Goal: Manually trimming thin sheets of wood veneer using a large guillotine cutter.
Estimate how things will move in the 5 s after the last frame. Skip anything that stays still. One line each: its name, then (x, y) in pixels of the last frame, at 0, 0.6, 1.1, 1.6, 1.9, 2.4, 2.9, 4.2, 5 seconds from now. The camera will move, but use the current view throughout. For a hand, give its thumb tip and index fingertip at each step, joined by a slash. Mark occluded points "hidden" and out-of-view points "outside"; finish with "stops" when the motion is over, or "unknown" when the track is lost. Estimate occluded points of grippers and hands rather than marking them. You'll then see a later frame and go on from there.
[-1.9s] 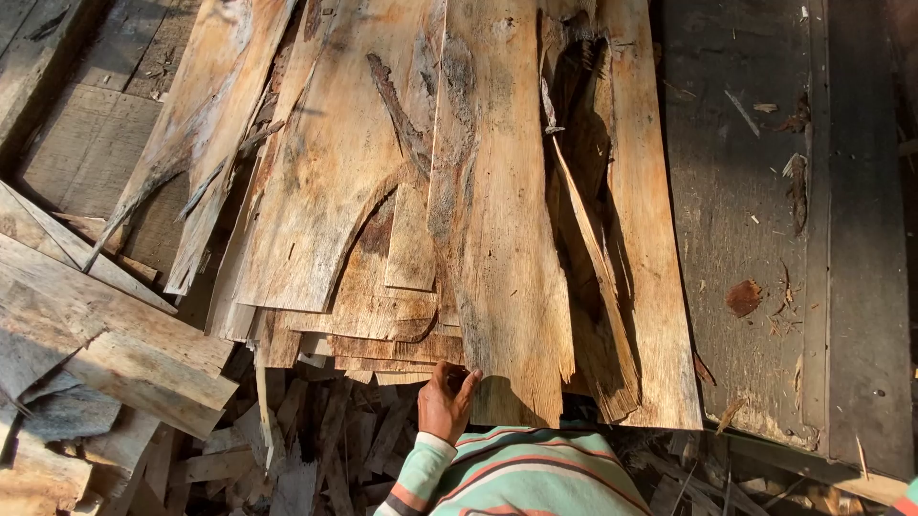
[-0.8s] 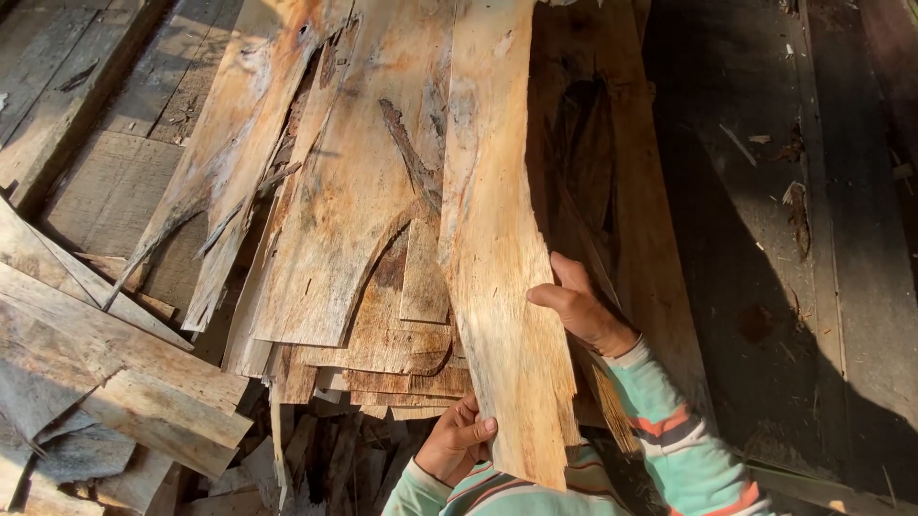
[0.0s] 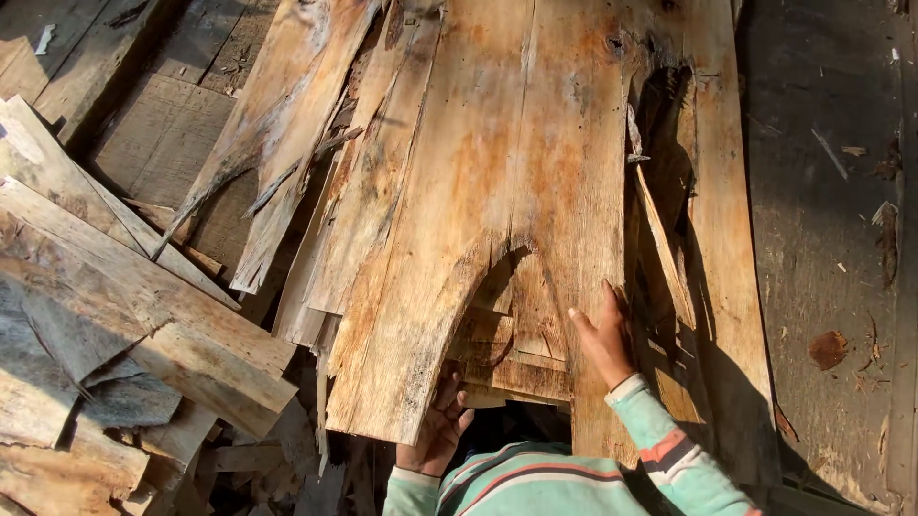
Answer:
narrow veneer sheet with a knot: (445, 215) (446, 218) (474, 231) (474, 243) (455, 228) (405, 245) (431, 302) (637, 375) (896, 442)
wide veneer sheet with a long hole: (638, 215) (646, 220) (661, 229) (666, 236) (668, 225) (670, 231) (622, 223) stops
left hand: (411, 391)/(434, 371) (319, 398)/(344, 388) (412, 315)/(409, 316) (420, 309)/(401, 309) (391, 313)/(374, 315) (344, 381)/(348, 361) (396, 330)/(386, 290) (588, 448)/(587, 423) outside
right hand: (567, 308)/(600, 277) (629, 302)/(634, 293) (661, 312)/(680, 290) (567, 253)/(574, 220) (571, 261)/(575, 225) (576, 266)/(586, 230) (456, 442)/(472, 390) outside outside

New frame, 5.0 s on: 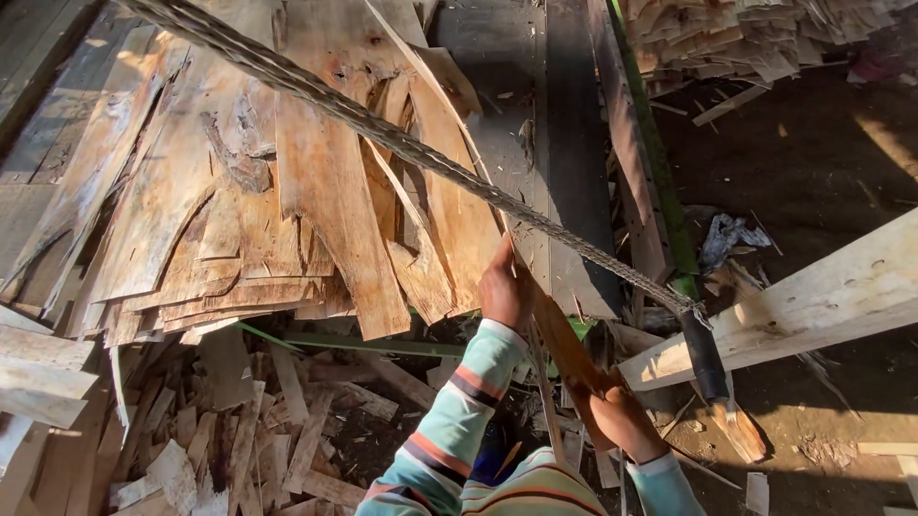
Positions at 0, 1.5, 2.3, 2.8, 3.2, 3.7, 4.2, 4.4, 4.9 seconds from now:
narrow veneer sheet with a knot: (505, 229) (570, 184) (571, 189) (567, 184) (547, 195) (542, 217) (560, 181) (562, 170) (533, 158)
guillotine blade arm with handle: (645, 172) (643, 135) (651, 133) (637, 158) (643, 159) (640, 149) stops
left hand: (517, 263)/(509, 228) (498, 323)/(512, 321) (519, 327)/(526, 312) (520, 316)/(520, 311) (498, 317)/(499, 308) (479, 342)/(479, 334) (520, 323)/(518, 312) (540, 314)/(542, 307) (533, 296)/(542, 290)
right hand: (588, 393)/(579, 383) (675, 329)/(680, 330) (694, 321)/(707, 320) (661, 348)/(671, 349) (697, 315)/(673, 320) (561, 339)/(564, 340) (564, 292)/(580, 264) (570, 271)/(580, 238) (508, 269)/(519, 224)

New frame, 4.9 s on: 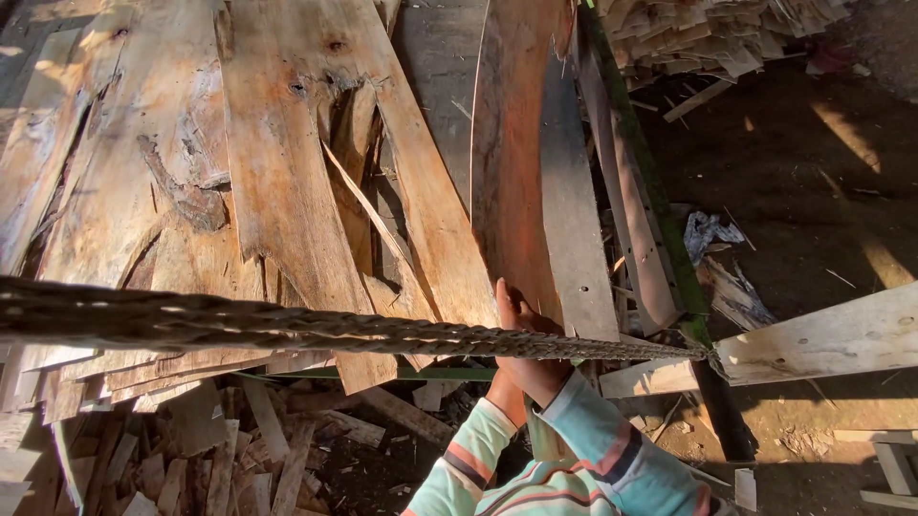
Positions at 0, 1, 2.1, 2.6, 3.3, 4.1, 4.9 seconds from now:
narrow veneer sheet with a knot: (509, 193) (500, 215) (502, 230) (510, 234) (506, 244) (492, 253) (493, 242)
guillotine blade arm with handle: (638, 186) (631, 175) (629, 183) (613, 196) (659, 224) (646, 202) (634, 208)
left hand: (518, 340)/(526, 328) (492, 319)/(487, 302) (487, 334)/(483, 324) (490, 324)/(487, 320) (467, 266)/(471, 264) (435, 337)/(451, 345) (478, 323)/(474, 317)
right hand: (493, 330)/(502, 279) (688, 399)/(693, 389) (691, 388)/(698, 387) (637, 402)/(649, 403) (696, 382)/(702, 382) (688, 372)/(704, 373) (690, 373)/(716, 349)

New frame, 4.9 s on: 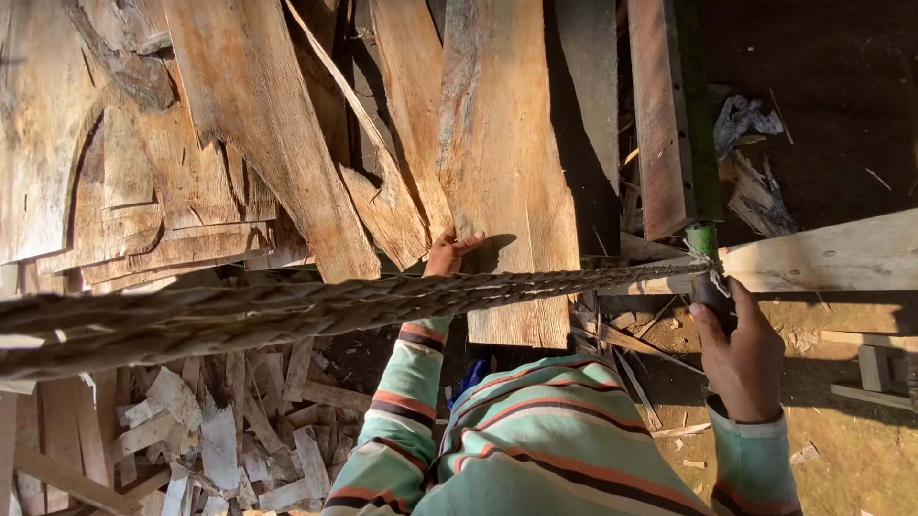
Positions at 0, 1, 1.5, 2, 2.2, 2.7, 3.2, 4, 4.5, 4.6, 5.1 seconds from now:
narrow veneer sheet with a knot: (499, 143) (444, 127) (388, 180) (300, 209) (306, 213) (324, 205) (322, 207) (344, 180) (360, 173) (362, 175) (342, 197)
guillotine blade arm with handle: (671, 107) (672, 74) stops
thin pointed veneer offcut: hidden outside outside outside (480, 115) (505, 124) (509, 135) (485, 168) (479, 195) (475, 191) (492, 249)
left hand: (475, 235)/(472, 228) (379, 244)/(387, 236) (291, 333)/(275, 274) (111, 455)/(139, 428) (218, 344)/(232, 324) (312, 286)/(319, 276) (290, 281)/(314, 269) (316, 270)/(328, 273) (444, 234)/(433, 229) (456, 227)/(442, 218) (482, 222)/(464, 193)
right hand: (697, 306)/(732, 282) (584, 318)/(590, 296) (496, 238)/(509, 193) (488, 182)/(508, 132) (491, 176)/(494, 151) (488, 175)/(495, 170) (498, 175)/(501, 143) (505, 185)/(516, 186) (507, 224)/(512, 215) (507, 223)/(511, 213) (502, 232)/(503, 213)

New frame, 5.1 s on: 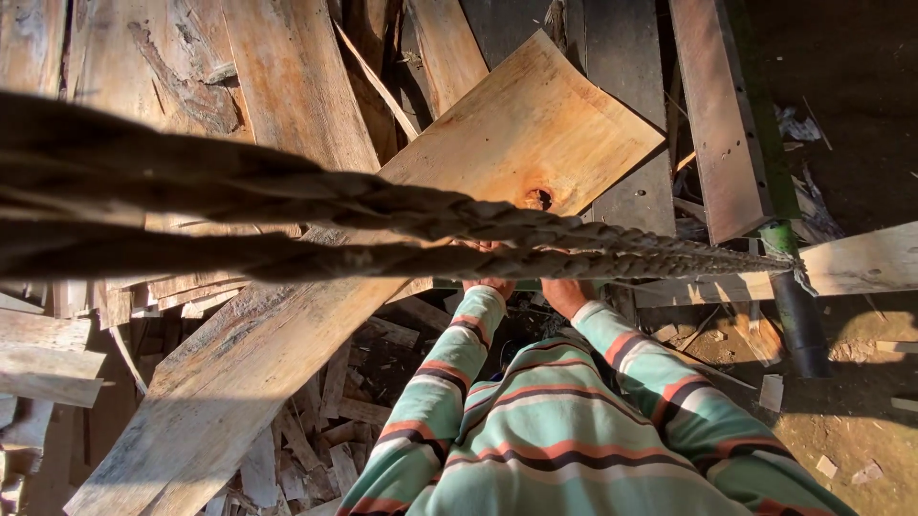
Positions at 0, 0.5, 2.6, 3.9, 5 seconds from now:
narrow veneer sheet with a knot: (380, 236) (380, 236) (186, 283) outside outside
wide veneer sheet with a long hole: (344, 79) (344, 79) (344, 79) (269, 172) (301, 180)
thin pointed veneer offcut: (535, 283) (550, 336) hidden hidden hidden
left hand: (521, 257)/(501, 229) (523, 270)/(500, 238) outside (379, 299)/(383, 301) (382, 316)/(385, 305)
right hand: (539, 266)/(540, 247) (581, 254)/(580, 222) (283, 332)/(273, 308) (504, 274)/(519, 245) (539, 251)/(536, 238)

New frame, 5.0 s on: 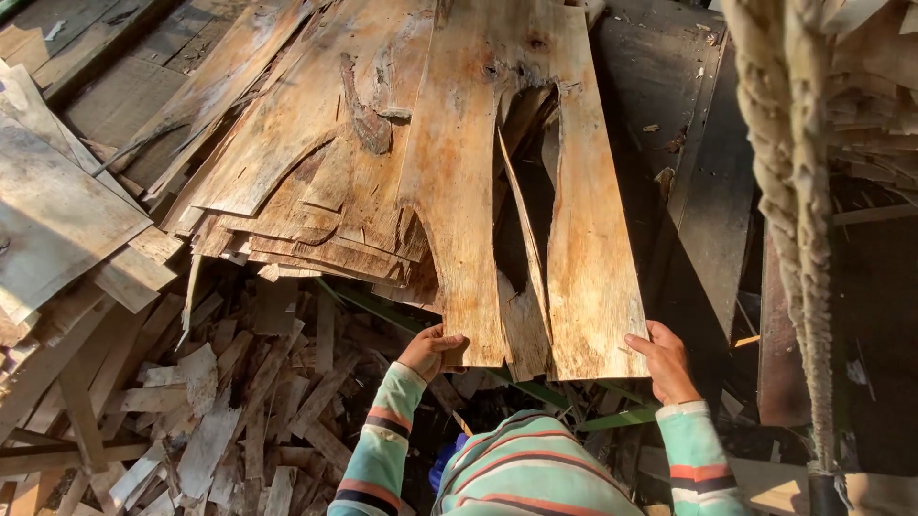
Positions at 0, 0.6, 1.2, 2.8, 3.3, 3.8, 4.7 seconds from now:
wide veneer sheet with a long hole: (524, 186) (564, 252) (567, 271) (583, 262) (617, 263) (623, 259) (629, 282)
left hand: (458, 336)/(460, 329) (591, 352)/(571, 335) (577, 313)/(557, 314) (489, 347)/(501, 329) (519, 322)/(518, 312) (501, 349)/(491, 341) (535, 373)/(542, 358)
right hand: (628, 339)/(627, 327) (686, 454)/(682, 438) (708, 462)/(707, 445) (699, 508)/(703, 502) outside/(678, 515) (671, 496)/(668, 475) outside

